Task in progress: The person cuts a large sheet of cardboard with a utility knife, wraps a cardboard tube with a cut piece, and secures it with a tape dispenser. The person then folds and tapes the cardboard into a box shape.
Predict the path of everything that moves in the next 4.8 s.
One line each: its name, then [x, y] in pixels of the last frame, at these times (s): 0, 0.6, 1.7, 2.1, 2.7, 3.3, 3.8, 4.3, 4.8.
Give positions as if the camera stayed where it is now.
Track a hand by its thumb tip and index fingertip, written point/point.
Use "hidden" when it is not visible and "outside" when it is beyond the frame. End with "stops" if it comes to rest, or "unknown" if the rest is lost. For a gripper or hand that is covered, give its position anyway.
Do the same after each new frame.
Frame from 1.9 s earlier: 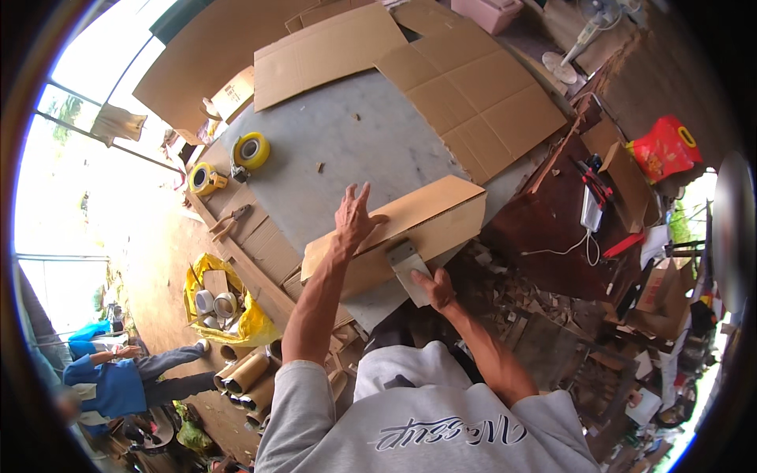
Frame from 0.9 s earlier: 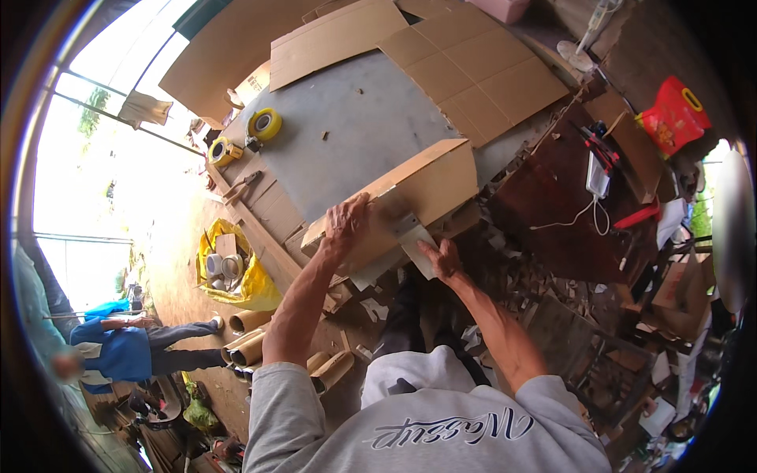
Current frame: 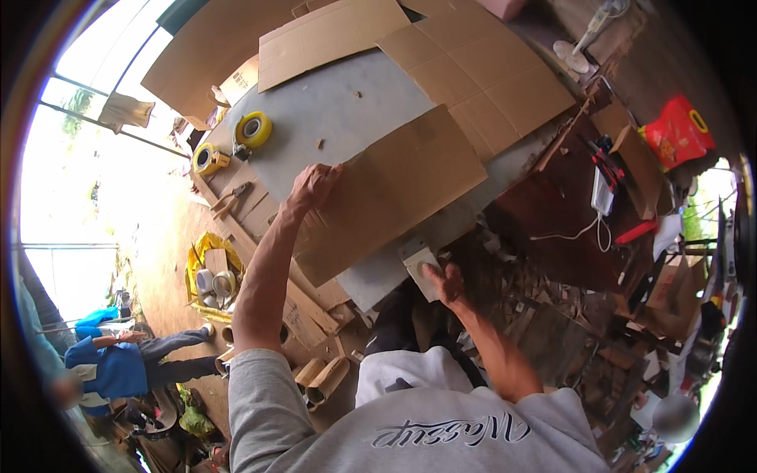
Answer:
folded cardboard box: [388, 193] [386, 208] [384, 201] [353, 164] [375, 178] [385, 202] [400, 233] [392, 222] [364, 182]
white tape dispenser: [422, 268] [396, 241] [434, 279] [389, 220] [404, 242] [398, 231] [437, 299] [433, 300] [401, 248]
left hand: [341, 167]/[331, 183] [355, 195]/[353, 183] [343, 183]/[339, 193] [312, 141]/[306, 159] [373, 159]/[373, 141] [354, 208]/[348, 193] [361, 231]/[354, 228] [341, 201]/[332, 214] [318, 159]/[308, 183]
right hand: [425, 266]/[424, 264] [401, 243]/[411, 251] [439, 279]/[437, 278] [393, 217]/[395, 221] [406, 232]/[406, 232] [399, 221]/[408, 225] [437, 295]/[438, 292] [438, 297]/[439, 298] [399, 241]/[403, 245]

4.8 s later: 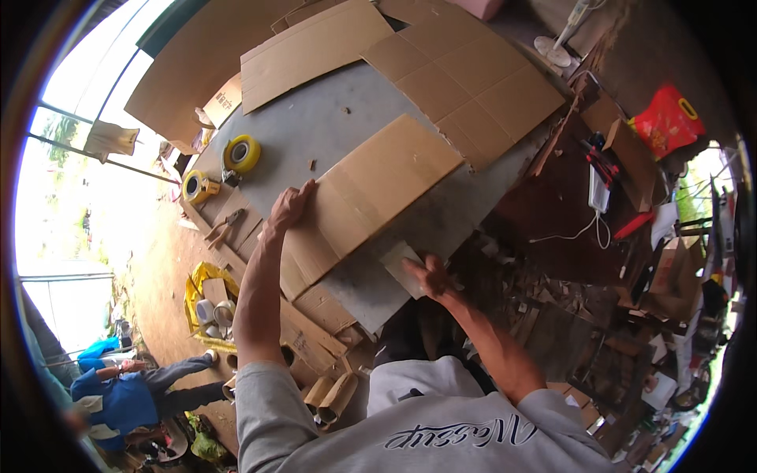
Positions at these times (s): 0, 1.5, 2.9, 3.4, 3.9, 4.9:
folded cardboard box: [361, 201] [378, 207] [385, 206] [390, 203] [365, 221] [356, 225]
white tape dispenser: [405, 267] [409, 268] [572, 173] stops
red and black utility knife: [597, 163] [597, 163] [592, 127] [461, 238] [447, 191] [425, 181]
left hand: [312, 181]/[303, 206] [384, 250]/[390, 231] [389, 211]/[380, 190] [385, 209]/[381, 186] [411, 180]/[398, 185] [412, 182]/[394, 191]
right hand: [402, 260]/[406, 263] [398, 257]/[402, 260] [592, 144]/[596, 137] [464, 249]/[462, 248] [447, 195]/[446, 200] [435, 193]/[444, 191]

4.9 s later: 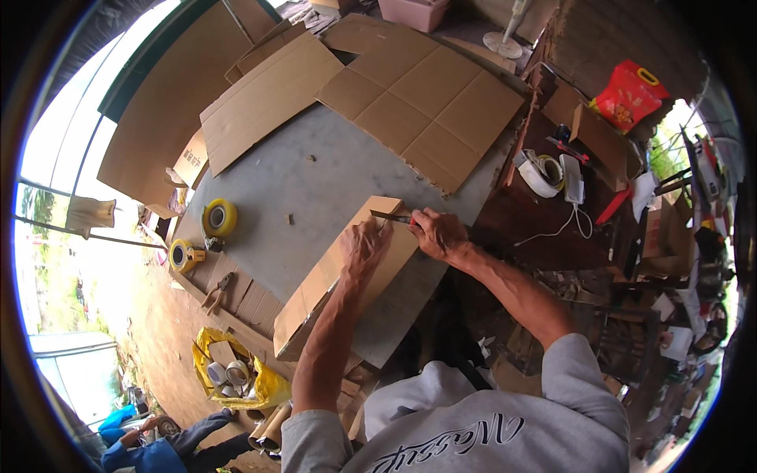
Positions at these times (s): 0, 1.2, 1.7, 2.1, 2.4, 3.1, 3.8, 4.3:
red and black utility knife: [400, 219] [418, 226] [401, 217] [386, 216] [387, 215] [381, 205] stops
left hand: [388, 222]/[373, 233] [279, 344]/[268, 350] [302, 318]/[293, 316] [334, 284]/[319, 276] stops
right hand: [412, 227]/[421, 224] [411, 236]/[422, 240] [408, 230]/[415, 229] [395, 223]/[403, 223] [399, 221]/[406, 217] [388, 210]/[397, 209] [390, 212]/[401, 211] [392, 212]/[404, 211]

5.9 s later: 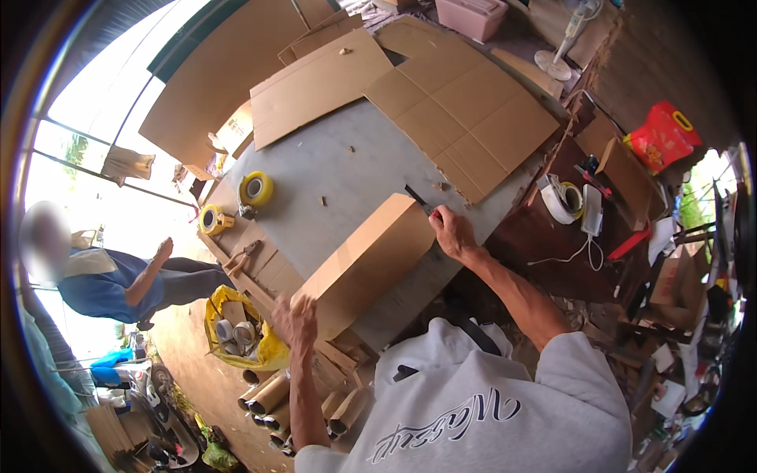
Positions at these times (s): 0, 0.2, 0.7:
red and black utility knife: [425, 206] [415, 220] [412, 216]
left hand: [314, 302]/[299, 295] [353, 271]/[344, 257] [356, 269]/[348, 255]

